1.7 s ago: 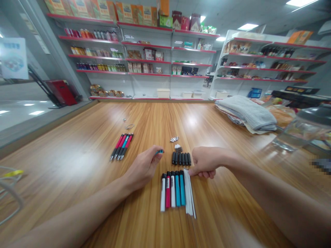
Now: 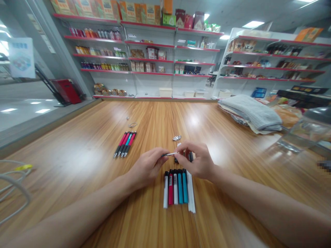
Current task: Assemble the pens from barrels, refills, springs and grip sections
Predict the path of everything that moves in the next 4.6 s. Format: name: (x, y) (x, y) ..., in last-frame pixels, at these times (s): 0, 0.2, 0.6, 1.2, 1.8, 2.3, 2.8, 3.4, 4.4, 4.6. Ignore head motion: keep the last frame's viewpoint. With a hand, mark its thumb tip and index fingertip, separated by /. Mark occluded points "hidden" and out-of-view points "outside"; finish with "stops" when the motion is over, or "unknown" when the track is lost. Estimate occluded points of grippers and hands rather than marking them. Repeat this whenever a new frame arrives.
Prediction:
white pen refill: (171, 154) (172, 153) (167, 149) (170, 141) (170, 145) (171, 145) stops
left hand: (166, 158)/(169, 157) (166, 159)/(170, 154) (163, 153)/(162, 157) (167, 145)/(165, 148) (168, 147)/(165, 149) (168, 148)/(165, 150) (168, 148)/(166, 150) (169, 148)/(166, 150) (171, 150)/(171, 151) (170, 148)/(171, 147)
right hand: (178, 155)/(179, 155) (177, 156)/(179, 159) (187, 141)/(186, 142) (186, 137)/(184, 138) (184, 144)/(184, 144) (187, 145)/(188, 145) (191, 143)/(191, 143) (182, 143)/(181, 145) (177, 145)/(175, 146) (186, 135)/(182, 134)

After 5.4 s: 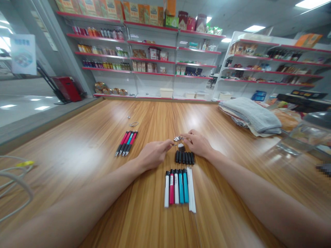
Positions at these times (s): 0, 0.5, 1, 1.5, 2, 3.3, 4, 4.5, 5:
right hand: (186, 140)/(182, 135) (188, 139)/(187, 140) (189, 136)/(184, 136) (180, 143)/(178, 143) (178, 147)/(174, 145) (177, 148)/(175, 147) (184, 140)/(183, 141) (190, 140)/(186, 140) (185, 141)/(184, 141)

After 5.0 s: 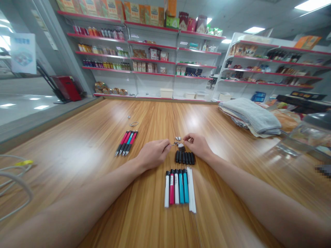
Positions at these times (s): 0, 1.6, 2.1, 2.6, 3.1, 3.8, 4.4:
right hand: (185, 142)/(184, 141) (189, 149)/(184, 157) (197, 140)/(194, 140) (185, 143)/(185, 145) (183, 143)/(184, 144) (184, 139)/(182, 140) (182, 143)/(174, 138)

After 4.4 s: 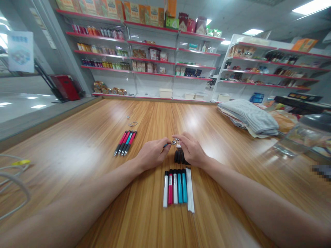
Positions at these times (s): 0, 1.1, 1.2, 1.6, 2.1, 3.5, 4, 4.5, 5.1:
teal pen barrel: (165, 146) (165, 147) (166, 146) (165, 147) hidden hidden hidden hidden (155, 140)
white pen refill: (171, 143) (172, 144) (171, 144) (171, 144) hidden hidden hidden hidden (159, 132)
small metal spring: (174, 142) (174, 143) (173, 144) hidden hidden hidden hidden hidden (160, 130)
black grip section: (192, 159) (192, 159) (192, 159) (192, 159) (192, 159) (192, 159) (192, 159) (194, 158) (195, 147)
left hand: (170, 147)/(170, 146) (170, 148)/(170, 147) (170, 148)/(170, 147) (170, 148)/(170, 147) (170, 147)/(169, 148) (167, 148)/(166, 150) (168, 148)/(166, 151) (167, 149)/(166, 151) (159, 133)/(159, 138)
right hand: (181, 143)/(173, 138) (184, 138)/(182, 137) (186, 136)/(185, 136) (183, 140)/(183, 140) (185, 140)/(184, 141) (185, 142)/(185, 144) (184, 146)/(187, 147) (195, 160)/(198, 157) (191, 143)/(193, 141)

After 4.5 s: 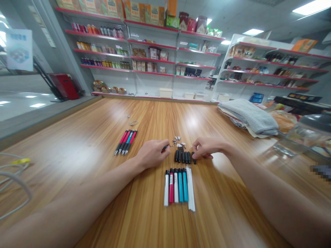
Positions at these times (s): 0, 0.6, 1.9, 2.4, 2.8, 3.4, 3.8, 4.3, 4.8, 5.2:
teal pen barrel: hidden (156, 139) (165, 147) (167, 148) (166, 148) (165, 148) hidden hidden hidden hidden
black grip section: (194, 158) (195, 147) (173, 145) (174, 145) (172, 145) (173, 147) (174, 147) (170, 141) stops
left hand: (168, 148)/(166, 150) (160, 133)/(160, 137) (171, 148)/(173, 142) (173, 150)/(174, 145) (172, 147)/(172, 148) (172, 149)/(172, 147) (171, 152)/(174, 147) (168, 145)/(168, 144) stops
right hand: (195, 159)/(198, 156) (191, 142)/(194, 141) (179, 143)/(179, 143) (178, 147)/(175, 143) (177, 147)/(176, 147) (177, 146)/(176, 148) (178, 147)/(177, 149) (188, 138)/(188, 141) (185, 142)/(185, 143) (179, 141)/(181, 141)

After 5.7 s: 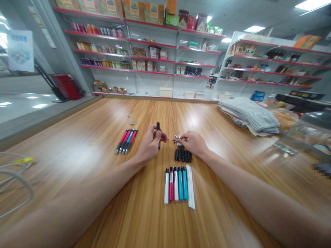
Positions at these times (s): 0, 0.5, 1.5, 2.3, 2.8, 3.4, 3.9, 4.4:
black grip section: (158, 127) (165, 131) (170, 137) (171, 139) (172, 140) (171, 141) stops
left hand: (162, 131)/(163, 133) (166, 136)/(168, 136) (168, 141)/(171, 139) (169, 143)/(171, 141) (170, 142)/(171, 142) (171, 143)/(172, 143) stops
right hand: (179, 140)/(180, 140) (179, 139)/(181, 140) (180, 141)/(178, 140) (178, 138)/(176, 138) (179, 140)/(176, 140) (179, 141)/(178, 144) (178, 142)/(178, 146) (177, 143)/(178, 149)

